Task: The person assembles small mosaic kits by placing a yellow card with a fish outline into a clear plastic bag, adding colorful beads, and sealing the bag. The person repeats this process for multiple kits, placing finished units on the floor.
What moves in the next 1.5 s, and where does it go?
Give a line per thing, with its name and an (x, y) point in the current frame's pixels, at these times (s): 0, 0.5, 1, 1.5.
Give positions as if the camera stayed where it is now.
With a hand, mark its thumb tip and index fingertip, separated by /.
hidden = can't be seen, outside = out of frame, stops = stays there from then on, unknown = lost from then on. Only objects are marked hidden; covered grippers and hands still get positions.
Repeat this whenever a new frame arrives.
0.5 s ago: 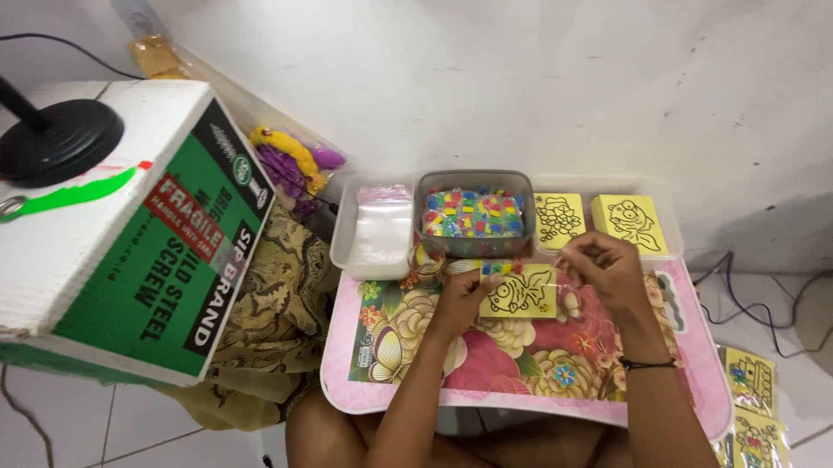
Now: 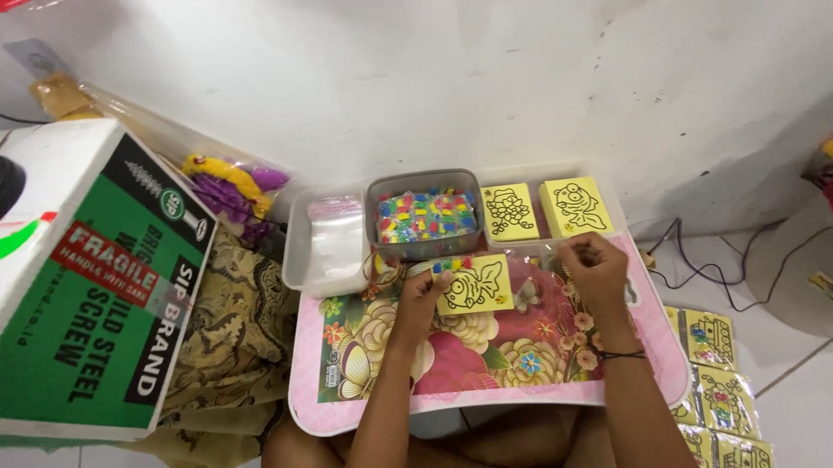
right hand: (563, 248)/(564, 249) (543, 265)/(545, 260) (541, 274)/(544, 267) (550, 266)/(552, 264)

